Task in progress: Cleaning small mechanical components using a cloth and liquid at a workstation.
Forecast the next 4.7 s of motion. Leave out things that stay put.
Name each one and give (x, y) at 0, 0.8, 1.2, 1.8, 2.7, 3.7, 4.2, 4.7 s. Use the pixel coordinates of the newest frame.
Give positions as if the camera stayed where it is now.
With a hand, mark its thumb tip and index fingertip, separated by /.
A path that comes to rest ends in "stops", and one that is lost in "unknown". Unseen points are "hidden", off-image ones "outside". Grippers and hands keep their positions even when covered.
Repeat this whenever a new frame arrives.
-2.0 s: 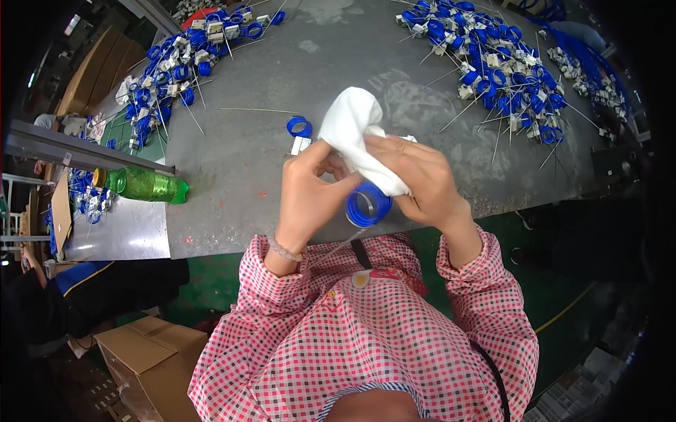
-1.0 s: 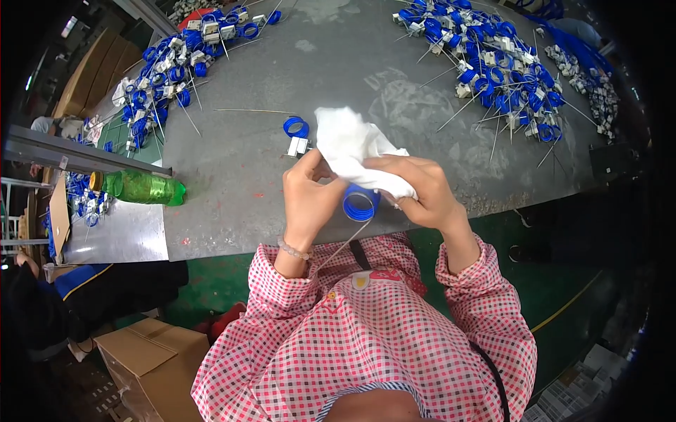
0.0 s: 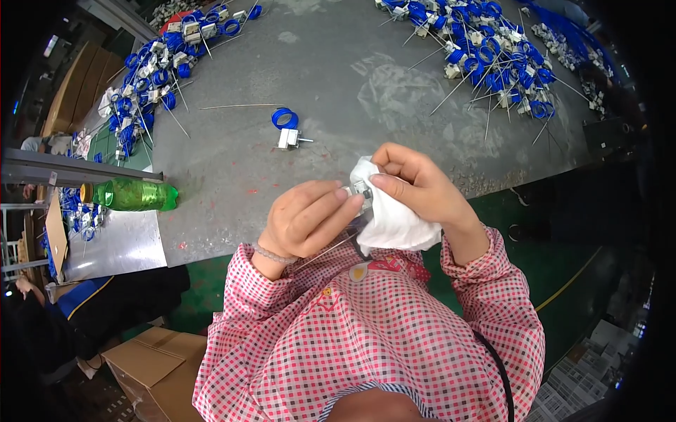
white cloth: (393, 219) (399, 192) (378, 234) (382, 229) (380, 225) (416, 169) (419, 164) (342, 124)
thermostat component with blue coil: (355, 197) (331, 211) (340, 208) (345, 204) (347, 203) (242, 151) stops
thermostat component with blue coil: (287, 131) (287, 131) (287, 131) (287, 131) (287, 131) (287, 131) (316, 143) (342, 155)
left hand: (342, 204)/(357, 198) (322, 216)/(327, 212) (326, 219)/(340, 211) (329, 210)/(344, 209) (329, 210)/(345, 207) (277, 146)/(287, 122) (325, 171)/(306, 125) (361, 184)/(334, 140)
right hand: (373, 182)/(371, 177) (415, 157)/(409, 143) (367, 212)/(358, 190) (370, 195)/(370, 189) (363, 191)/(360, 181) (426, 177)/(429, 147) (443, 162)/(419, 138) (342, 184)/(355, 120)

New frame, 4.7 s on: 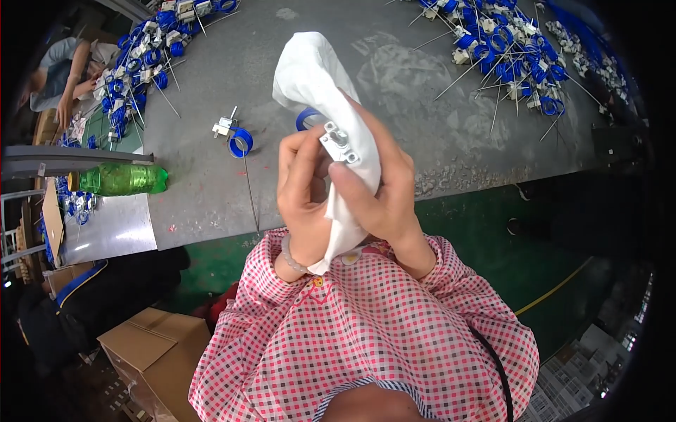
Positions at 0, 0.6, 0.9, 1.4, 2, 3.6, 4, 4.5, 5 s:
white cloth: (333, 105) (327, 121) (406, 138) (341, 107) (410, 138) (326, 130) (319, 93) (332, 99) (377, 136)
thermostat component with blue coil: (333, 139) (284, 123) (291, 111) (292, 113) (281, 119) (280, 119) (305, 117) (308, 116) (253, 129)
left hand: (354, 172)/(325, 122) (314, 150)/(273, 116) (286, 142)/(267, 99) (310, 143)/(281, 112) (245, 139)/(271, 102) (303, 143)/(267, 110) (324, 147)/(296, 107) (325, 142)/(296, 103) (250, 148)/(229, 120)
right hand: (331, 172)/(348, 101) (351, 181)/(347, 134) (452, 140)/(433, 118) (342, 175)/(341, 129) (463, 138)/(440, 112) (345, 175)/(342, 146) (335, 132)/(329, 100) (342, 137)/(338, 103) (421, 124)/(402, 113)

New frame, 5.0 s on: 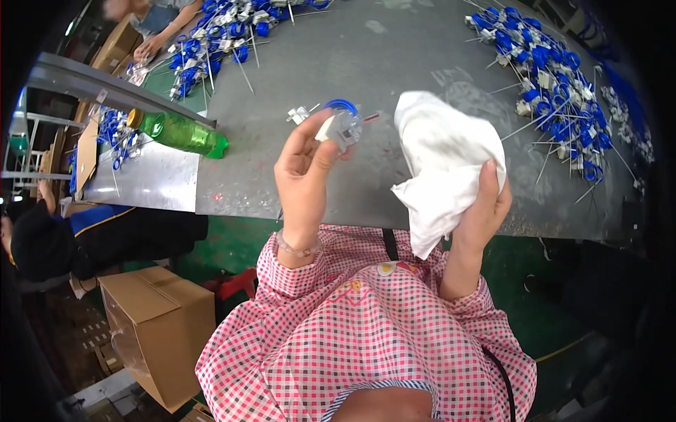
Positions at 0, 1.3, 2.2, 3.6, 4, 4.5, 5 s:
white cloth: (446, 164) (404, 187) stops
thermostat component with blue coil: (341, 126) (372, 151) (381, 155) stops
left hand: (336, 142)/(319, 111) (380, 174)/(364, 141) (382, 173)/(370, 142) (382, 173)/(370, 142) (380, 167)/(370, 137) stops
right hand: (486, 163)/(470, 149) (411, 157)/(408, 143) (418, 162)/(417, 146) (416, 164)/(414, 152) (410, 160)/(408, 147) stops

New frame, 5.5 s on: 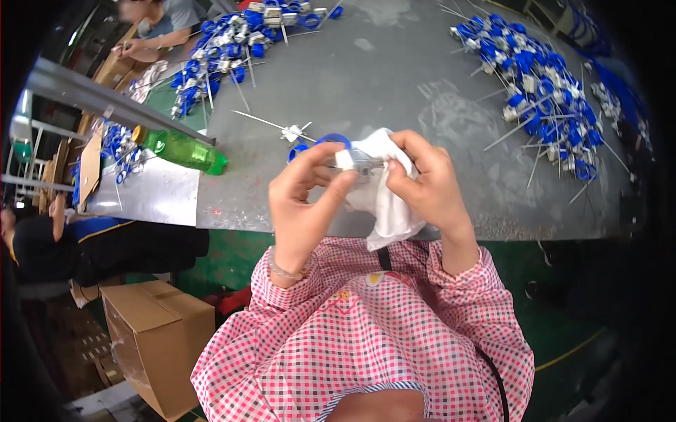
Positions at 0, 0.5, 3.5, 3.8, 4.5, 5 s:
white cloth: (386, 192) (392, 194) (376, 149) (375, 151) (391, 137) (358, 162)
thermostat component with blue coil: (350, 158) (349, 166) (352, 153) (352, 159) (300, 154) (322, 163)
left hand: (351, 176)/(339, 147) (344, 178)/(333, 149) (355, 173)/(338, 147) (361, 173)/(346, 147) (294, 165)/(279, 140) (327, 179)/(306, 151)
right hand: (392, 164)/(387, 149) (391, 172)/(389, 154) (396, 164)/(391, 147) (383, 159)/(387, 139) (428, 126)/(425, 109) (357, 164)/(357, 140)

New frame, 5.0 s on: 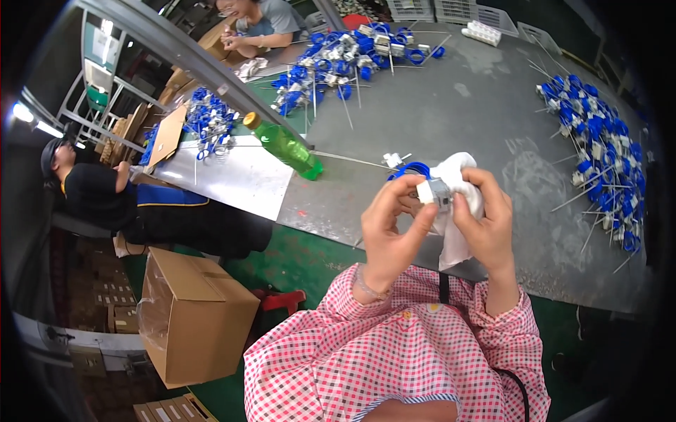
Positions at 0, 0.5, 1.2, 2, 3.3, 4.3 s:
white cloth: (457, 195) (446, 198) (447, 226) (486, 202) (494, 184) (470, 173)
thermostat component with blue coil: (431, 189) (421, 194) (421, 202) (354, 157) (357, 179) (357, 179)
left hand: (429, 204)/(416, 176) (422, 209)/(409, 180) (417, 217)/(403, 186) (362, 169)/(348, 155) (457, 205)/(450, 182) (430, 137)/(461, 121)
right hand: (456, 197)/(460, 176) (449, 200)/(450, 180) (457, 205)/(455, 186) (540, 182)/(521, 159) (542, 187)/(512, 154) (531, 174)/(529, 157)

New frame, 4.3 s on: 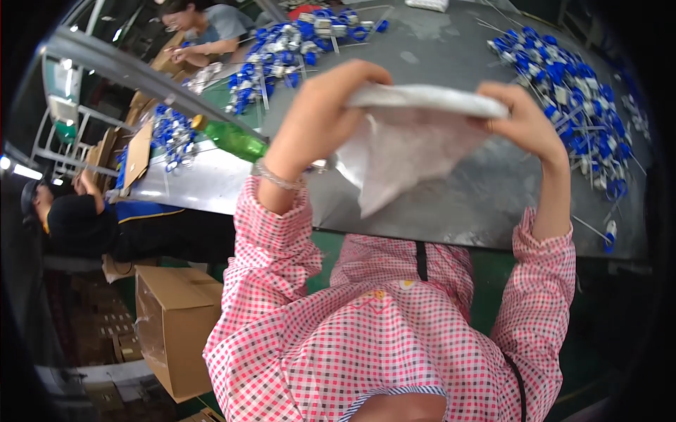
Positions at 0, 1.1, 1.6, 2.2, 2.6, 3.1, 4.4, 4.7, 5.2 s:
white cloth: (412, 132) (447, 200) (440, 194) (455, 188) (483, 180) (515, 186) (488, 136) (494, 139) (498, 140)
green plastic bottle: (235, 139) (235, 139) (235, 139) (235, 139) (235, 139) (238, 148) (398, 118) (399, 100) (412, 91)
left hand: (359, 102)/(386, 79) (403, 155)/(415, 140) (421, 226)/(424, 185) (442, 217)/(461, 192) (480, 239)/(504, 215) (260, 142)/(221, 150) (356, 130)/(384, 83) (359, 111)/(395, 69) (368, 97)/(409, 56)
right hand: (485, 125)/(479, 107) (487, 186)/(494, 177) (462, 222)/(477, 190) (521, 217)/(502, 196) (509, 202)/(493, 185) (556, 185)/(535, 163) (524, 126)/(489, 101) (537, 131)/(504, 102) (538, 129)/(503, 100)

